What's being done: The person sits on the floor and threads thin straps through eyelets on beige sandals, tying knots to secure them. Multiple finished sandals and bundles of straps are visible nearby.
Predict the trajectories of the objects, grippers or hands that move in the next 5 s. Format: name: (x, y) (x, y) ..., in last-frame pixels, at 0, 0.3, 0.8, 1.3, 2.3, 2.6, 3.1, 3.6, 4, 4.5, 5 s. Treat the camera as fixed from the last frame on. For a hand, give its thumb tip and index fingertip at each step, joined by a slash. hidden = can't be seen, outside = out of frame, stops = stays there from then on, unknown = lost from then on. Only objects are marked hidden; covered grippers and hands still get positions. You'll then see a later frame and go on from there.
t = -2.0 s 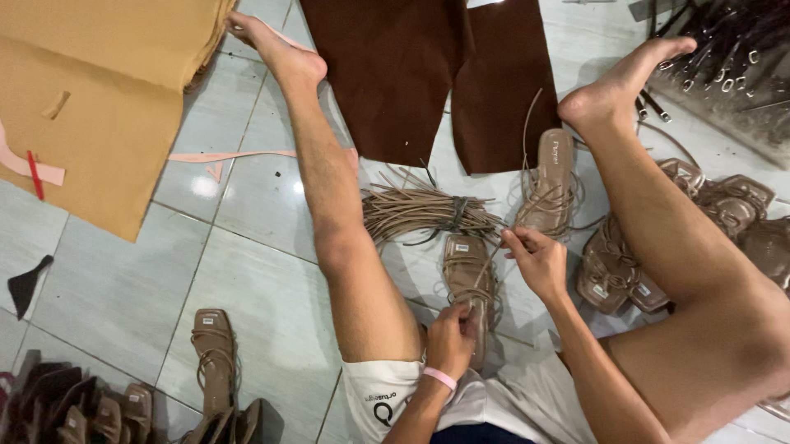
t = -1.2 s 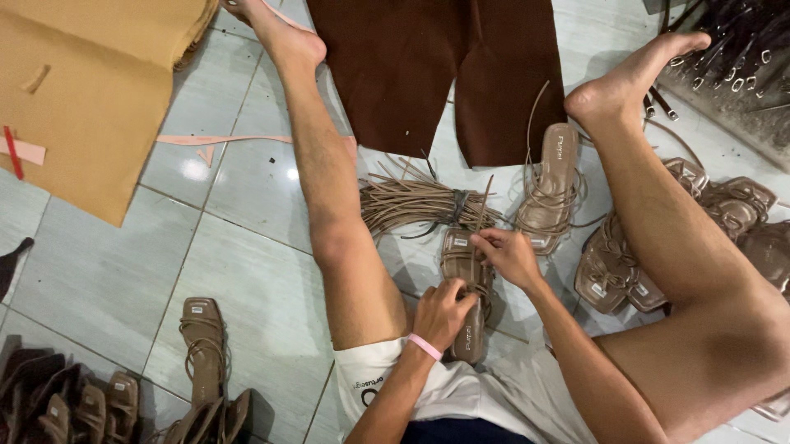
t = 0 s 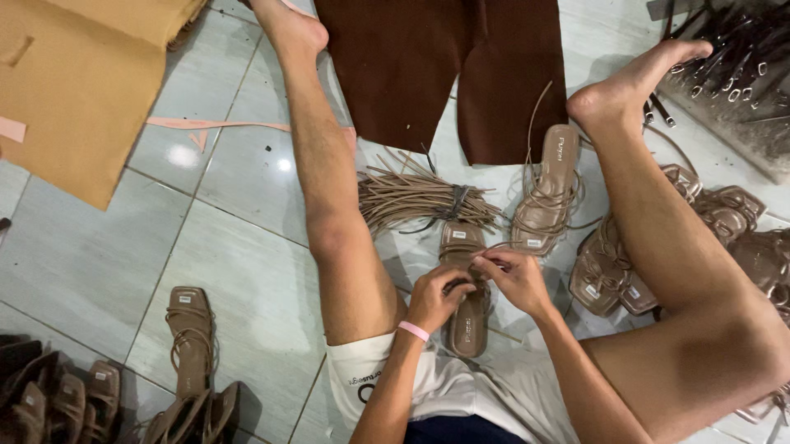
thin beige strap: (475, 271) (474, 272) (488, 274) (483, 286) (479, 303) (466, 301) (464, 300) (465, 300) (466, 294) (472, 287) (492, 304)
right hand: (480, 261)/(476, 257) (481, 274)/(475, 263) (487, 276)/(481, 266) (500, 296)/(488, 285) (486, 324)/(487, 314) (457, 320)/(459, 317) (458, 317)/(456, 316) (459, 322)/(459, 322) (464, 310)/(460, 309) (480, 291)/(482, 282) (533, 326)/(528, 327)

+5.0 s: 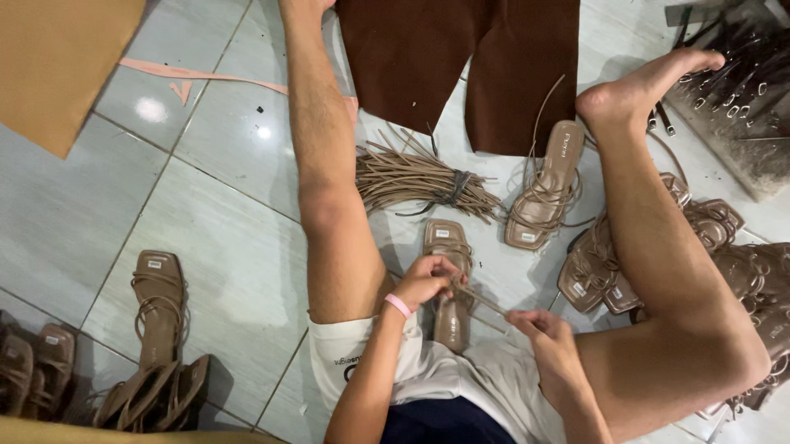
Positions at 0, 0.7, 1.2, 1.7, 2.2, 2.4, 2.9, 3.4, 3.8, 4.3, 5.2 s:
thin beige strap: (478, 297) (463, 286) (460, 289) (462, 291) (466, 290) (464, 295) (468, 301) stops
left hand: (455, 277)/(456, 274) (457, 272)/(456, 274) (455, 270)/(455, 274) (462, 295)/(457, 277) (467, 300)/(458, 284) (470, 306)/(463, 289) (471, 308)/(463, 297) (467, 307)/(461, 294) (464, 312)/(467, 293) (453, 304)/(467, 294) (461, 301)/(466, 292)
right hand: (518, 322)/(512, 322) (469, 290)/(473, 283) (470, 299)/(471, 298) (464, 297)/(465, 289) (472, 303)/(469, 281) (470, 308)/(468, 289) (477, 306)/(477, 303) (473, 317)/(476, 296) (473, 319)/(474, 293) (475, 321)/(477, 299) (475, 317)/(478, 312)

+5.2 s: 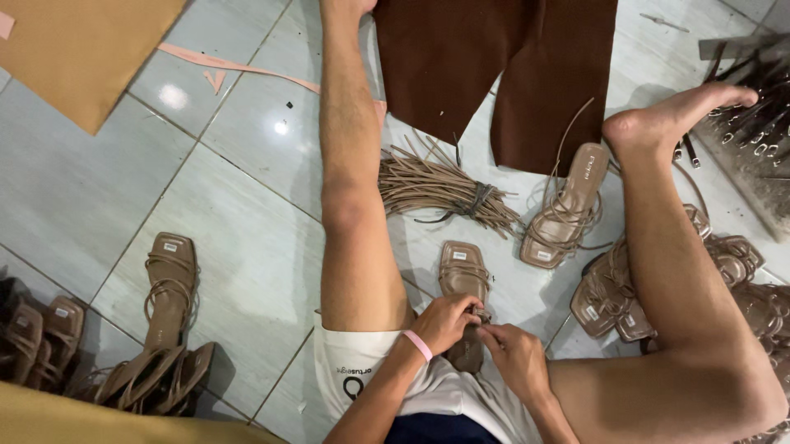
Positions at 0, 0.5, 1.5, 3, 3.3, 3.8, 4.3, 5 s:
beige strappy sandal: (464, 306) (469, 308) (471, 294) (471, 292) (471, 288) (470, 287) (469, 289) (463, 287)
thin beige strap: (479, 321) (480, 319) (493, 298) (489, 294) (490, 289) (485, 287) (485, 289) (480, 294)
left hand: (471, 316)/(477, 307) (475, 323)/(478, 304) (477, 294)/(483, 282) (482, 298)/(485, 287) (483, 295)/(481, 282) (482, 294)/(481, 279) (486, 299)/(480, 284) (471, 283)/(475, 271)
right hand: (483, 332)/(486, 328) (491, 332)/(492, 325) (533, 291)/(539, 272) (499, 298)/(495, 286) (500, 296)/(506, 282) (506, 299)/(498, 286) (501, 286)/(503, 279) (486, 319)/(485, 297)

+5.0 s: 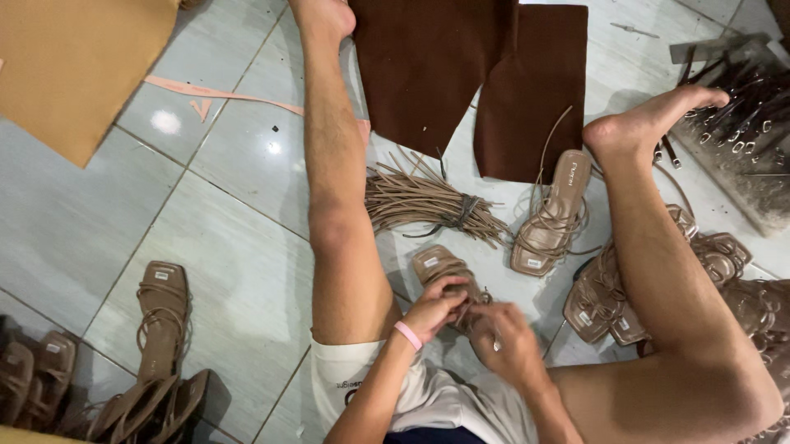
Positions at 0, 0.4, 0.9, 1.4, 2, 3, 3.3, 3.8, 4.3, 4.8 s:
beige strappy sandal: (457, 297) (464, 308) (471, 292) (466, 286) (465, 278) (463, 281) (462, 278) (469, 286) stops
thin beige strap: (474, 303) (476, 300) (478, 294) (484, 293) (482, 284) (479, 287) stops
left hand: (465, 293)/(469, 281) (462, 295)/(467, 302) (475, 305)/(483, 279) (477, 295)/(481, 271) (474, 291)/(472, 267) (475, 290)/(467, 272) (477, 295)/(472, 275) (478, 298)/(477, 285) (470, 287)/(478, 278) (478, 295)/(481, 276)
right hand: (481, 328)/(479, 307) (471, 324)/(472, 307) (494, 309)/(485, 305) (501, 315)/(492, 309) (501, 298)/(499, 282) (501, 302)/(502, 293) (491, 305)/(492, 295) stops

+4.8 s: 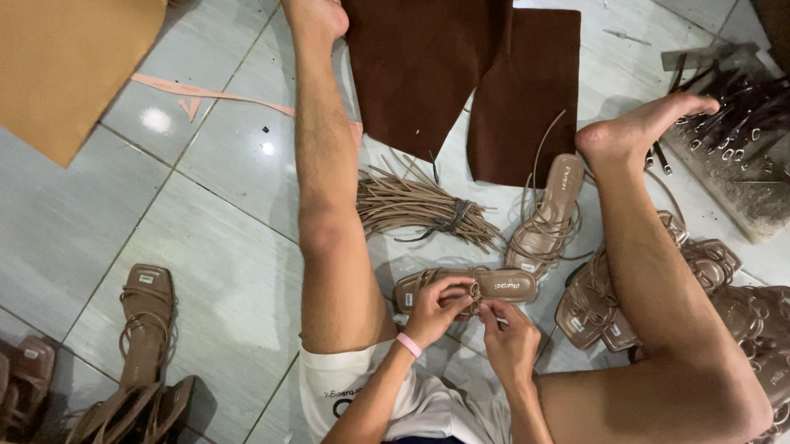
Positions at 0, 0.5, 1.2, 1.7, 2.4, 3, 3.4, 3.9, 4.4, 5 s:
beige strappy sandal: (463, 291) (464, 295) (450, 301) (445, 300) (444, 296) (446, 298) (443, 293) (453, 310) (446, 310) (443, 317)
thin beige strap: (475, 297) (472, 298) (461, 304) (455, 295) (459, 293) (463, 294) (463, 289) (465, 306) (462, 317) (459, 319)
left hand: (470, 301)/(473, 282) (465, 296)/(475, 282) (455, 293)/(449, 294) (454, 289)/(449, 293) (459, 301)/(455, 286) (459, 299)/(459, 290) (459, 293)/(455, 273) (465, 310)/(467, 280) (464, 323)/(455, 308) (461, 325)/(450, 316)
right hand: (485, 306)/(486, 300) (499, 300)/(498, 289) (473, 309)/(476, 298) (455, 303)/(462, 293) (466, 298)/(466, 295) (469, 298)/(483, 295) (471, 298)/(481, 294) (475, 307)/(470, 296) (472, 318)/(467, 311) (469, 317)/(466, 310)

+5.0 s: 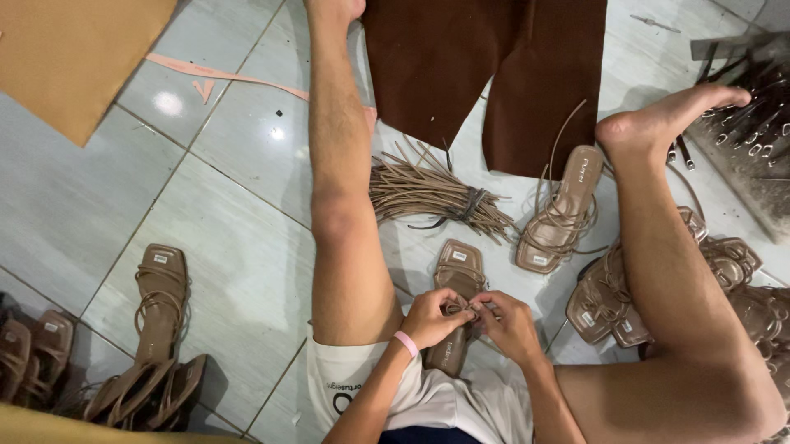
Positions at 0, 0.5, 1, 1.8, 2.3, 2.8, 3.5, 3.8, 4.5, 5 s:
beige strappy sandal: (453, 307) (453, 307) (453, 312) (437, 305) (439, 310) (444, 314) stops
thin beige strap: (469, 310) (469, 306) (463, 304) (449, 310) (453, 314) (461, 313) stops
left hand: (470, 315)/(459, 306) (462, 300)/(459, 298) (464, 308)/(455, 311) (447, 297)/(438, 299) (454, 320)/(456, 305) (464, 318)/(456, 309) (462, 324)/(458, 299) (460, 326)/(458, 312) stops
right hand: (479, 308)/(476, 300) (481, 314)/(482, 296) (458, 321)/(466, 310) (472, 341)/(477, 314) (462, 323)/(464, 318) (467, 320)/(470, 316) (472, 324)/(469, 316) (466, 333)/(467, 323) (478, 330)/(474, 329) (479, 328)/(478, 328)

